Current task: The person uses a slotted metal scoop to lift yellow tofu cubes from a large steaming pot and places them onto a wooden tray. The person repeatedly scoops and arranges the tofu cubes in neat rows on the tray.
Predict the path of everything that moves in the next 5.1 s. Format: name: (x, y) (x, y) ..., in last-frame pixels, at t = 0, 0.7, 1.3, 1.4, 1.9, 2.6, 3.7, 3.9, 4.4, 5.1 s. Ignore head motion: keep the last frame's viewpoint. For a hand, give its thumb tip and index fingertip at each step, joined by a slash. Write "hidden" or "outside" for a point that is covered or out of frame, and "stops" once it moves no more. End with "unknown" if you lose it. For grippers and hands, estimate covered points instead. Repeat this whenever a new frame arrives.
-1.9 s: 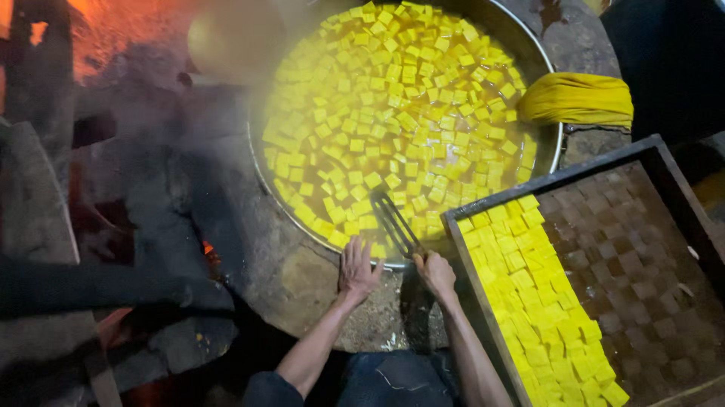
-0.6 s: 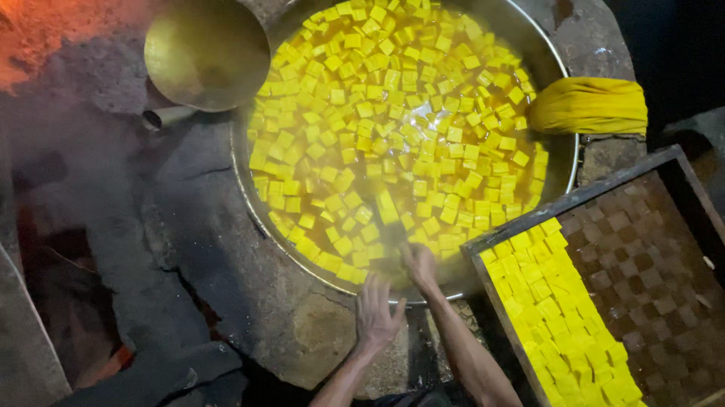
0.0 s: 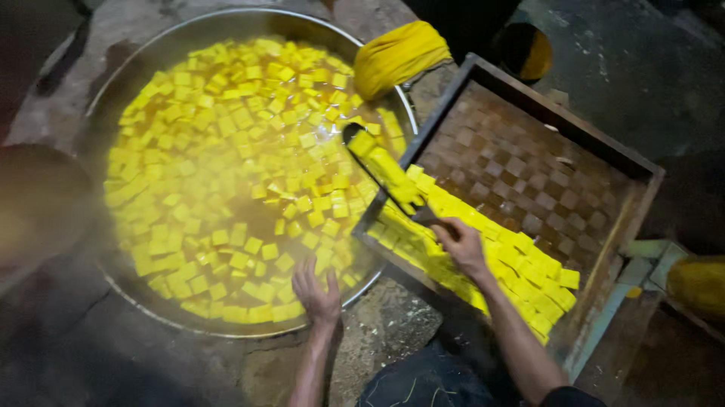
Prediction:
slotted metal scoop: (393, 181) (482, 181) (369, 194) (311, 231) (305, 251) (256, 261) (256, 257) (284, 238) (280, 214) (464, 207)
scoopful of yellow tofu cubes: (385, 167) (440, 179) hidden hidden hidden hidden hidden hidden hidden hidden
scoopful of yellow tofu cubes: hidden hidden hidden hidden hidden hidden (227, 245) (274, 232) (259, 202) (458, 198)
left hand: (333, 271)/(313, 257) (418, 175)/(424, 149) (308, 274)/(297, 256) (304, 295)/(287, 283) (324, 305)/(298, 294) (324, 304)/(303, 296) (309, 307)/(289, 296) (312, 306)/(290, 297) (312, 305)/(289, 298) (347, 291)/(325, 277)
right hand: (435, 231)/(436, 225) (515, 241)/(518, 222) (412, 254)/(404, 246) (368, 267)/(367, 266) (325, 263)/(333, 256) (287, 267)/(294, 265) (287, 273)/(292, 268) (322, 265)/(329, 262) (295, 230)/(305, 221) (508, 249)/(511, 238)

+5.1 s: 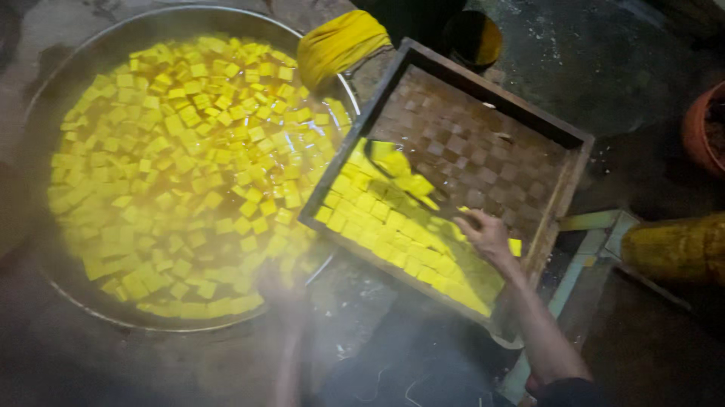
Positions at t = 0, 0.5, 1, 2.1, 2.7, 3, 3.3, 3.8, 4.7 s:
slotted metal scoop: (413, 184) (469, 184) (466, 186) (234, 257) (221, 262) (197, 251) (243, 220) (455, 216) hidden
scoopful of yellow tofu cubes: (406, 175) (443, 193) (443, 193) hidden hidden hidden hidden hidden hidden
yellow tofu cube: hidden hidden hidden hidden hidden (159, 241) (207, 198) (453, 172) hidden
left hand: (299, 272)/(276, 260) (393, 202)/(386, 183) (414, 193)/(420, 173) (280, 294)/(257, 287) (287, 300)/(271, 294) (287, 297)/(269, 289) (284, 296)/(265, 288) (288, 274)/(273, 263) (380, 256)/(374, 257)
right hand: (456, 222)/(461, 212) (503, 222)/(512, 215) (499, 233)/(507, 222) (273, 265)/(290, 265) (248, 272)/(259, 268) (248, 267)/(254, 258) (293, 249)/(299, 247) (465, 279)/(472, 278) (531, 376)/(524, 378)

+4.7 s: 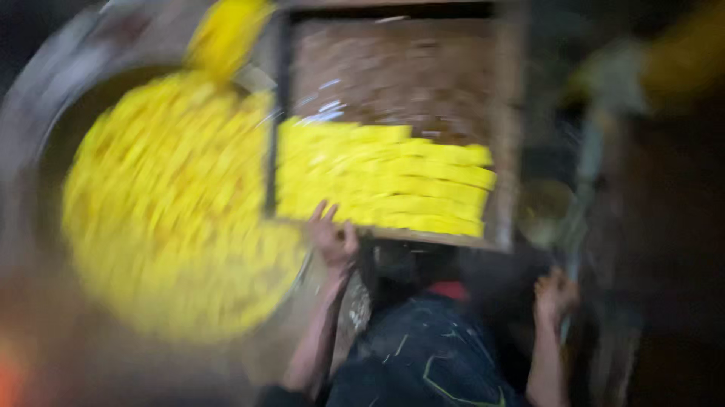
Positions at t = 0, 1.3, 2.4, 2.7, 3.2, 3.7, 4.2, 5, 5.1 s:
slotted metal scoop: hidden (232, 246) (242, 223) (222, 235) (201, 230) (450, 120) (479, 115) (537, 93) (533, 93)
scoopful of yellow tofu cubes: hidden hidden (239, 223) (204, 228) (197, 226) (445, 116) (444, 132) (474, 134) (470, 135)
left hand: (347, 220)/(340, 224) (299, 291)/(278, 290) (289, 293)/(272, 288) (300, 290)/(285, 288) (291, 296)/(278, 298) (295, 259)/(276, 253) (392, 163)/(374, 147) (464, 126)/(468, 98) (492, 121)/(499, 91)
right hand: (557, 264)/(552, 269) (251, 258)/(265, 255) (267, 240)/(281, 231) (228, 239)/(251, 238) (261, 240)/(264, 240) (512, 145)/(520, 133) (541, 133)/(551, 120) (590, 136)/(606, 122) (588, 137)/(604, 123)

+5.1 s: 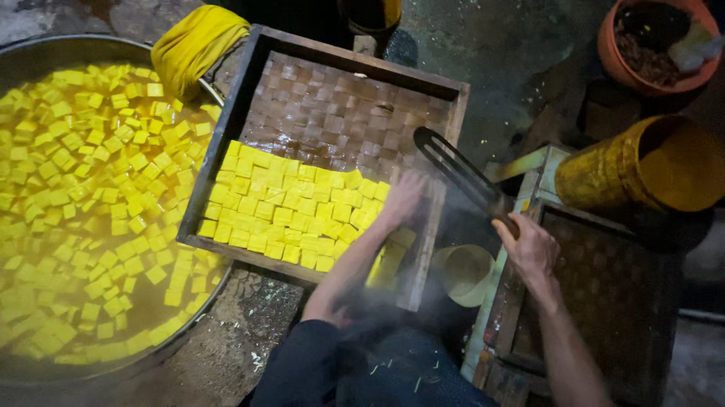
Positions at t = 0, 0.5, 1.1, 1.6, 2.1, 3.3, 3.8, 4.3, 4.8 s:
slotted metal scoop: (460, 175) (466, 203) (302, 240) (163, 271) (159, 259) (104, 274) (148, 259) (93, 202) (304, 139)
scoopful of yellow tofu cubes: (405, 197) (390, 199) hidden hidden hidden hidden hidden hidden hidden
scoopful of yellow tofu cubes: hidden hidden hidden hidden hidden (59, 273) (120, 260) (56, 194) (280, 130)
left hand: (424, 190)/(434, 167) (354, 179)/(351, 152) (272, 224)/(258, 208) (166, 323)/(146, 316) (178, 326)/(157, 319) (187, 325)/(169, 318) (192, 324)/(172, 316) (185, 324)/(167, 319) (190, 203)/(173, 186)
right hand: (496, 224)/(510, 215) (498, 254)/(513, 245) (446, 218)/(446, 207) (225, 276)/(241, 269) (184, 266)/(200, 256) (140, 281)/(155, 273) (168, 273)/(191, 272) (155, 236)/(162, 235) (346, 167)/(358, 159)

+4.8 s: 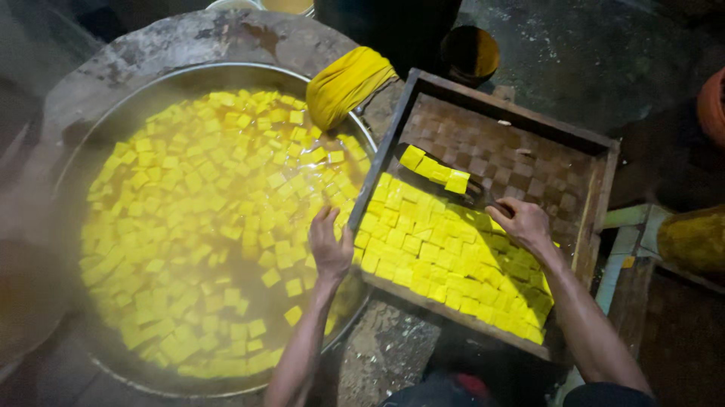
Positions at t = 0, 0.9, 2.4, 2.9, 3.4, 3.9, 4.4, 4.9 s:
slotted metal scoop: (445, 179) (497, 209) (301, 274) (258, 260) (267, 282) (252, 261) (316, 206) (491, 193)
scoopful of yellow tofu cubes: (434, 170) (414, 179) (409, 176) stops
scoopful of yellow tofu cubes: hidden hidden hidden hidden (261, 276) (243, 248) (302, 197) (469, 178)
left hand: (346, 228)/(335, 211) (408, 199)/(403, 180) (313, 329)/(289, 323) (318, 334)/(298, 326) (318, 334)/(295, 325) (314, 333)/(293, 329) (302, 334)/(281, 331) (349, 284)/(336, 273)
right hand: (490, 211)/(498, 204) (534, 246)/(553, 246) (337, 286)/(352, 280) (271, 271)/(285, 264) (302, 296)/(315, 300) (283, 271)/(292, 264) (378, 243)/(381, 233) (537, 233)/(540, 217)

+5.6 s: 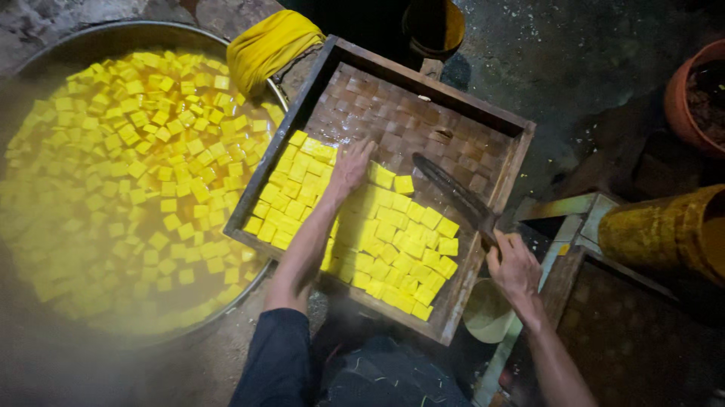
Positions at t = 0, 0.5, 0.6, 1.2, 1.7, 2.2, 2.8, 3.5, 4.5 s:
slotted metal scoop: (455, 197) (443, 177) (493, 171) (392, 150) (213, 259) (169, 228) (186, 257) (157, 202) (473, 215)
scoopful of yellow tofu cubes: hidden hidden hidden hidden hidden (144, 214) (176, 258) (131, 191) (465, 199)
left hand: (368, 156)/(377, 135) (307, 173)/(288, 149) (266, 174)/(237, 163) (265, 203)/(256, 205) (213, 290)/(182, 288) (226, 295)/(204, 291) (230, 296)/(209, 292) (222, 302)/(195, 297) (341, 211)/(329, 196)
right hand: (493, 249)/(496, 230) (485, 233)/(490, 218) (497, 231)/(509, 223) (411, 218)/(419, 211) (243, 273)/(255, 266) (183, 239)/(199, 241) (218, 269)/(233, 265) (220, 234)/(224, 233) (514, 273)/(515, 269)

